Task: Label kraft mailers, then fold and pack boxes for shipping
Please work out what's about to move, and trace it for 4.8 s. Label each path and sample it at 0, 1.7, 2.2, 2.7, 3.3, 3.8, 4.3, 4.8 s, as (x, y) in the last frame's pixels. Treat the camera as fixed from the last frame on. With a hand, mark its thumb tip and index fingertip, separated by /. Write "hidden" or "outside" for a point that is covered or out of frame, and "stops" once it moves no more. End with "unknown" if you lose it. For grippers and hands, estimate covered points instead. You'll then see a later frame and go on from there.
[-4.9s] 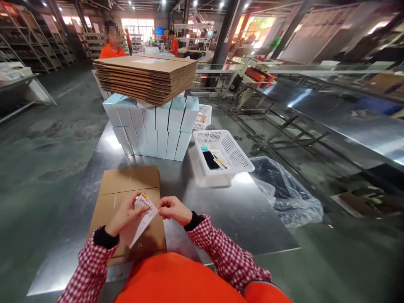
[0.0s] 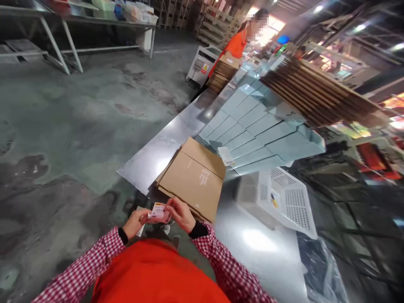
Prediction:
strip of shipping labels on backing paper: (150, 221) hidden hidden (165, 216) (167, 209) (169, 211) (164, 199) (177, 214)
flat kraft box: (193, 179) (193, 179) (193, 179) (193, 179) (193, 179) (193, 179) (193, 179) (212, 202)
white shipping label: (159, 211) hidden hidden (230, 192) (193, 182) (195, 181) (197, 182) (214, 206)

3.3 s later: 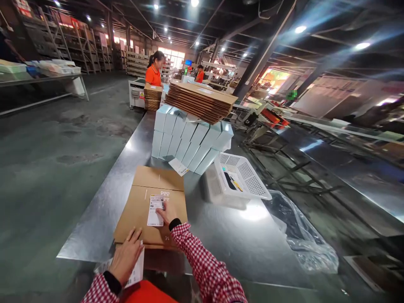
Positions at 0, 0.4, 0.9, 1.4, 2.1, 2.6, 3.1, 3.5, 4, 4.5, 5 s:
strip of shipping labels on backing paper: (134, 268) (136, 268) (127, 255) (138, 272) (141, 273) (150, 274) (140, 265) (139, 261) (141, 261) (153, 271) (113, 268)
flat kraft box: (153, 208) (153, 208) (155, 209) (182, 224) (223, 248) (223, 248) (223, 248) (223, 248) (223, 248) hidden hidden
flat kraft box: hidden hidden hidden (154, 210) (154, 210) (154, 210) (154, 210) (154, 210) (188, 229) (219, 247) (218, 242)
white shipping label: (157, 211) (155, 210) (158, 211) (182, 227) (222, 255) (222, 255) (222, 255) (222, 255) (222, 255) hidden hidden
white shipping label: hidden hidden hidden hidden hidden (159, 251) (156, 213) (155, 213) (187, 233) (221, 254) (214, 246)
left hand: (142, 244)/(143, 246) (140, 246)/(145, 239) (124, 237)/(126, 233) (137, 250)/(138, 253) (147, 269)/(143, 248) (140, 264)/(141, 280) (137, 253)/(139, 256) (136, 251)/(137, 258) (134, 253)/(135, 255) (143, 270)/(146, 275) (101, 260)/(99, 230)
right hand: (157, 209)/(159, 207) (152, 212)/(157, 199) (184, 215)/(185, 214) unknown

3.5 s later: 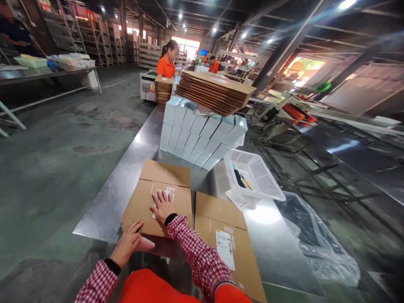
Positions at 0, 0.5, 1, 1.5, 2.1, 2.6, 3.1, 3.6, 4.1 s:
strip of shipping labels on backing paper: (144, 244) (146, 245) (156, 252) (121, 246) (135, 242) (145, 237) (143, 250) (132, 242) (142, 254)
flat kraft box: (160, 199) (192, 221) (223, 242) (222, 238) (222, 238) (222, 238) (222, 238) (222, 238) hidden
flat kraft box: hidden (160, 198) (160, 198) (160, 198) (160, 198) (160, 198) (160, 198) (159, 199) (207, 230)
white shipping label: (161, 203) (191, 225) (225, 249) (219, 240) (219, 240) (219, 240) (219, 240) (219, 240) hidden
white shipping label: hidden hidden hidden hidden hidden (168, 208) (161, 202) (162, 202) (210, 236)
left hand: (142, 236)/(143, 242) (140, 237)/(141, 239) (147, 250)/(150, 255) (111, 236)/(110, 211) (135, 232)/(133, 219) (133, 233)/(134, 238) (138, 234)/(140, 236) (135, 230)/(137, 232) (142, 238)/(149, 240)

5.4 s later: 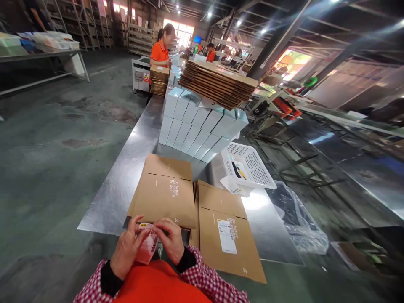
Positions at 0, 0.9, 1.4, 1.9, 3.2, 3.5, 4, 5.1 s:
strip of shipping labels on backing paper: (146, 244) (147, 234) (145, 231) (158, 235) (144, 237) (148, 236) (143, 245) (155, 243)
flat kraft box: (164, 191) (164, 191) (164, 192) hidden (226, 229) stops
flat kraft box: hidden hidden hidden (162, 190) (162, 190) (162, 190) (162, 190) (229, 235)
white shipping label: (146, 230) (166, 194) (166, 195) hidden (225, 235) (225, 235) (225, 235) hidden
white shipping label: hidden hidden hidden hidden (146, 230) (168, 193) (164, 193) (235, 244)
left hand: (146, 228)/(144, 216) (140, 226)/(145, 228) (138, 223)/(142, 224) (150, 232)/(155, 233) (145, 220)/(145, 217) (139, 232)/(139, 234) (142, 225)/(145, 228) (152, 219)/(157, 216)
right hand: (152, 229)/(150, 230) (162, 192)/(168, 180) (191, 197)/(194, 197) unknown

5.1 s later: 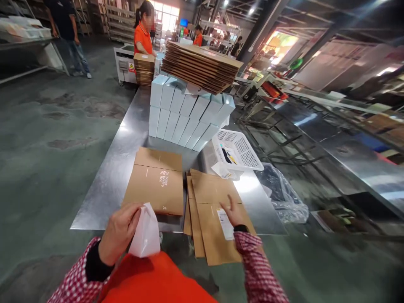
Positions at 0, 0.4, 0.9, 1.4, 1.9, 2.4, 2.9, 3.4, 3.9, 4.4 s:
strip of shipping labels on backing paper: (145, 232) (142, 222) (143, 224) (145, 221) (141, 226) (137, 222) (151, 231) (132, 231) (143, 220) (146, 227)
flat kraft box: (221, 216) (238, 225) (238, 225) (238, 225) (238, 225) (238, 225) (238, 225) hidden hidden hidden
flat kraft box: (155, 181) (155, 181) (155, 181) (155, 181) (155, 181) (155, 184) (220, 217) (229, 221) stops
white shipping label: (226, 224) (240, 229) (240, 229) (240, 229) (240, 229) (240, 229) hidden hidden hidden hidden
white shipping label: hidden hidden (144, 217) (164, 186) (156, 185) (156, 186) (225, 222) (230, 222) stops
white shipping label: hidden hidden hidden hidden hidden hidden hidden hidden (143, 208) (163, 178)
left hand: (141, 211)/(146, 208) (128, 202)/(127, 194) (140, 219)/(140, 213) (130, 221)/(133, 223) (134, 218)/(137, 221) (129, 211)/(132, 213) (142, 228)/(145, 233) (122, 214)/(118, 195) (141, 211)/(137, 205) (135, 222)/(136, 223)
right hand: (215, 203)/(218, 198) (148, 233)/(150, 211) (149, 220)/(148, 217) (168, 179)/(167, 178) (152, 185)/(160, 172) (179, 189)/(182, 186) (231, 199)/(234, 199) (143, 230)/(144, 229) (148, 213)/(147, 214) (165, 177)/(167, 173)

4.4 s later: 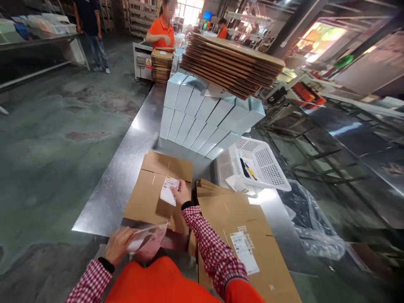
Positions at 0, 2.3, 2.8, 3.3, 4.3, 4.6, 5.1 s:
strip of shipping labels on backing paper: (146, 241) (145, 249) (130, 256) (124, 261) (143, 247) (143, 237) (140, 232)
flat kraft box: (160, 192) hidden (237, 254) (242, 250) stops
white shipping label: (170, 191) hidden (243, 261) (243, 257) stops
white shipping label: hidden hidden hidden hidden (169, 193) (161, 192) (162, 194)
left hand: (135, 233)/(137, 234) (141, 239)/(148, 234) (124, 249)/(130, 245) (120, 260)/(122, 232) (130, 238)/(133, 239) (138, 227)/(142, 229) (133, 218)/(135, 219)

